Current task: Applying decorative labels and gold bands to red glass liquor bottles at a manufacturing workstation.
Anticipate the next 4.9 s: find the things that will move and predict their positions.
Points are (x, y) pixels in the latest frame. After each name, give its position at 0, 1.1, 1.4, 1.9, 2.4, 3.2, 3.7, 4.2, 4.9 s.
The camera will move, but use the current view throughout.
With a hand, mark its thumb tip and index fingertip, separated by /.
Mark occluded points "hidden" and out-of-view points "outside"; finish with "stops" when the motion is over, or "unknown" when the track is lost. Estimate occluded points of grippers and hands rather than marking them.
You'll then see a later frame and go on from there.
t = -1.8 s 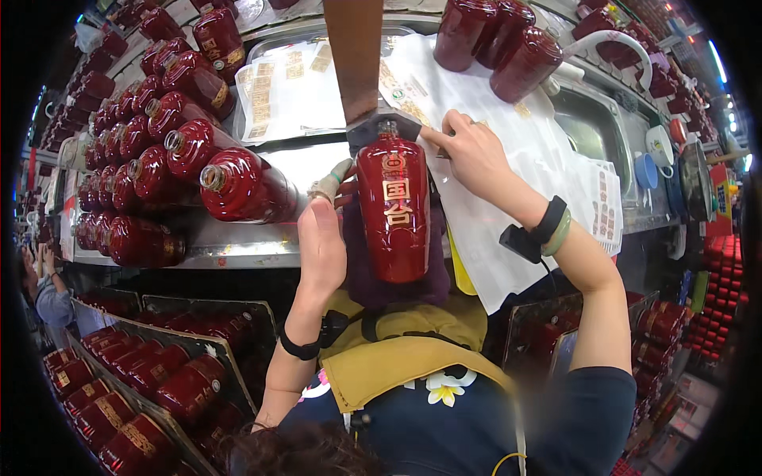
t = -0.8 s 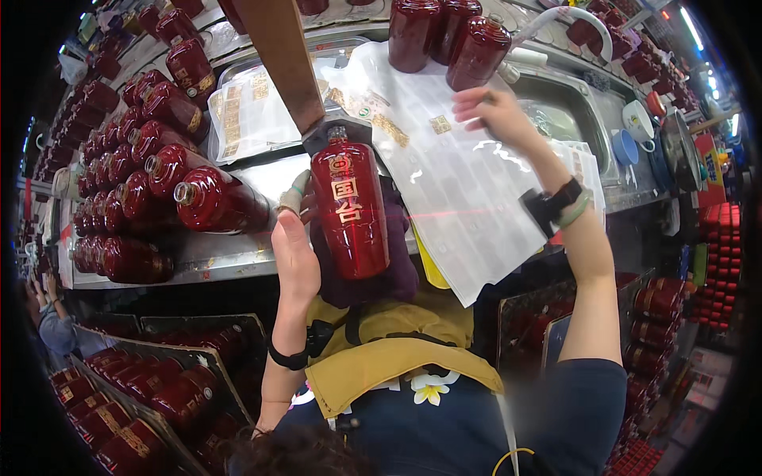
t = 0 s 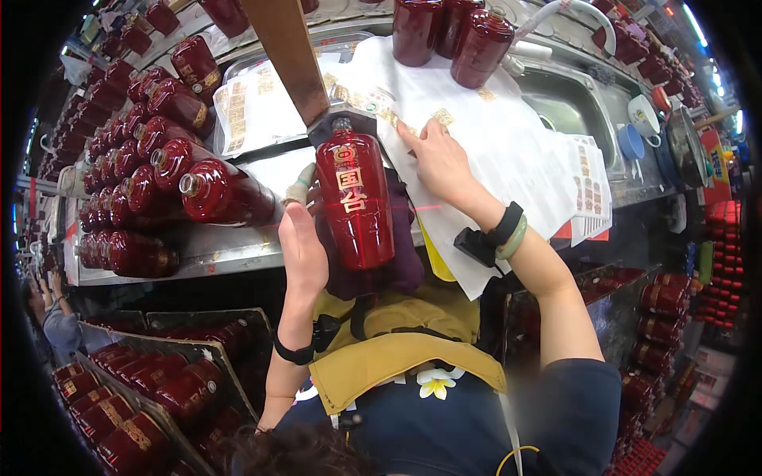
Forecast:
red glass bottle with gold characters: (355, 196) (355, 196) (355, 196) (355, 196) (355, 196) (355, 196) (355, 196) (362, 186) (377, 180)
gold band decal with green and white seal: (373, 106) (485, 148) (497, 135) (501, 117) (370, 177) (365, 219) (373, 224) hidden hidden
left hand: (285, 203)/(314, 166) (284, 205)/(303, 171) (283, 206)/(302, 170) (333, 184)/(301, 138) (344, 191)/(330, 147) (320, 235)/(308, 204) (336, 232)/(320, 204) (386, 240)/(351, 187) (396, 296)/(387, 248)
right hand: (418, 154)/(401, 128) (526, 110)/(539, 114) (520, 137)/(536, 127) (517, 103)/(508, 99) (388, 219)/(385, 189) (393, 223)/(403, 217) (400, 220)/(410, 216) (551, 94)/(555, 101) (577, 108)/(578, 108)

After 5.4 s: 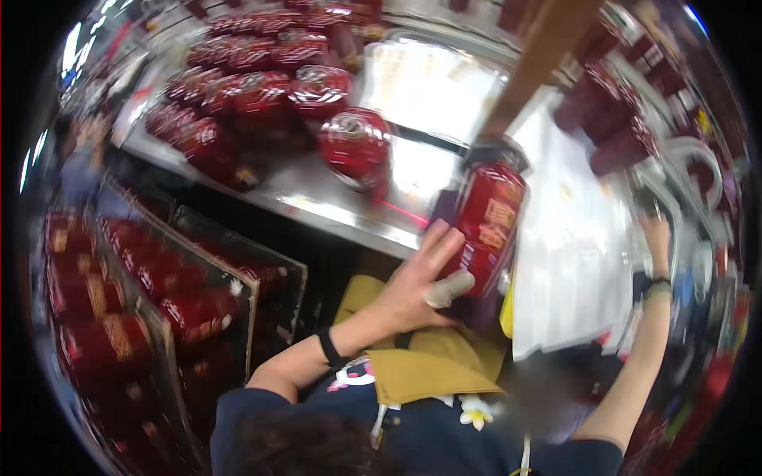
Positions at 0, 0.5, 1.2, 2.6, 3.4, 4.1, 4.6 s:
gold band decal with green and white seal: hidden hidden (578, 207) (486, 249) stops
left hand: (450, 320)/(476, 277) (477, 270)/(449, 193) (552, 199)/(568, 177) (450, 214)/(459, 211) (457, 238)/(458, 214) stops
right hand: (642, 216)/(648, 219) (652, 212)/(659, 220) (598, 197)/(606, 208) (511, 259)/(509, 261) stops

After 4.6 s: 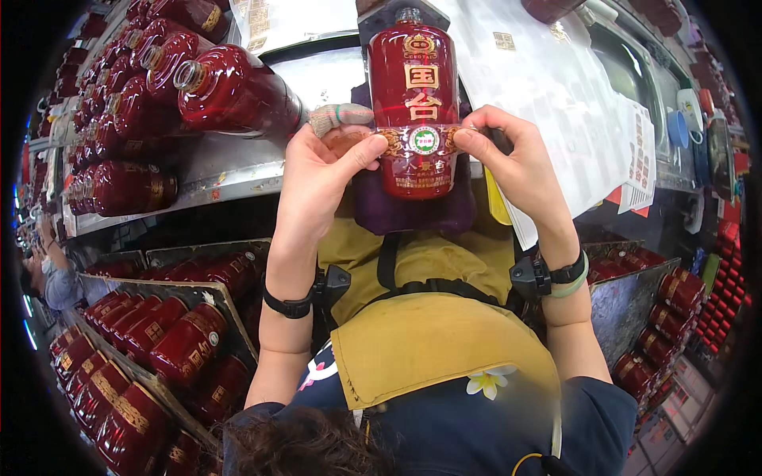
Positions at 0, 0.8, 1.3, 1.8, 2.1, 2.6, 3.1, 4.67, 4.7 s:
small dark squeegee: (500, 140) (499, 140) (500, 138) (441, 113) (463, 125) (488, 139) stops
left hand: (379, 140)/(369, 114) (374, 139)/(366, 113) (380, 137)/(365, 103) (426, 153)/(366, 79) (427, 153)/(369, 79) (407, 154)/(367, 81) (402, 153)/(368, 85) (403, 155)/(368, 87) (398, 151)/(366, 88)
right hand: (455, 136)/(458, 140) (454, 136)/(458, 138) (454, 136)/(459, 136) (482, 112)/(457, 91) (464, 116)/(425, 99) (437, 150)/(450, 100) (435, 158)/(447, 97) (444, 157)/(458, 90) (450, 152)/(464, 87)

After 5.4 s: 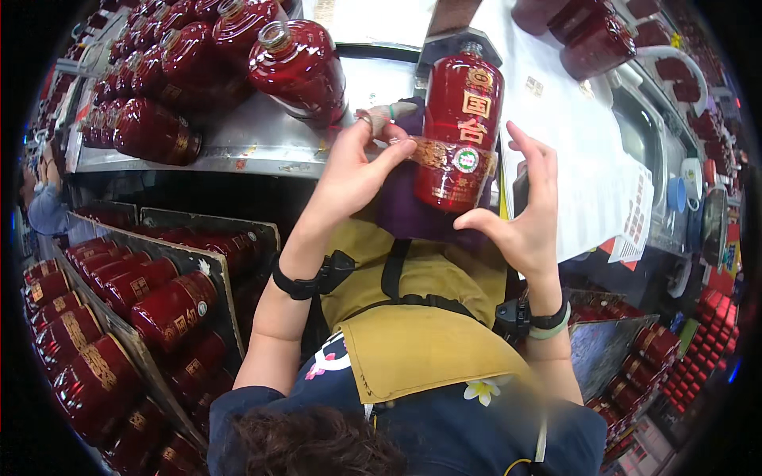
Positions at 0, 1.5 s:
small dark squeegee: (520, 190) (505, 172)
left hand: (409, 144)/(406, 128) (439, 200)/(435, 129)
right hand: (453, 220)/(515, 130) (473, 157)/(491, 122)

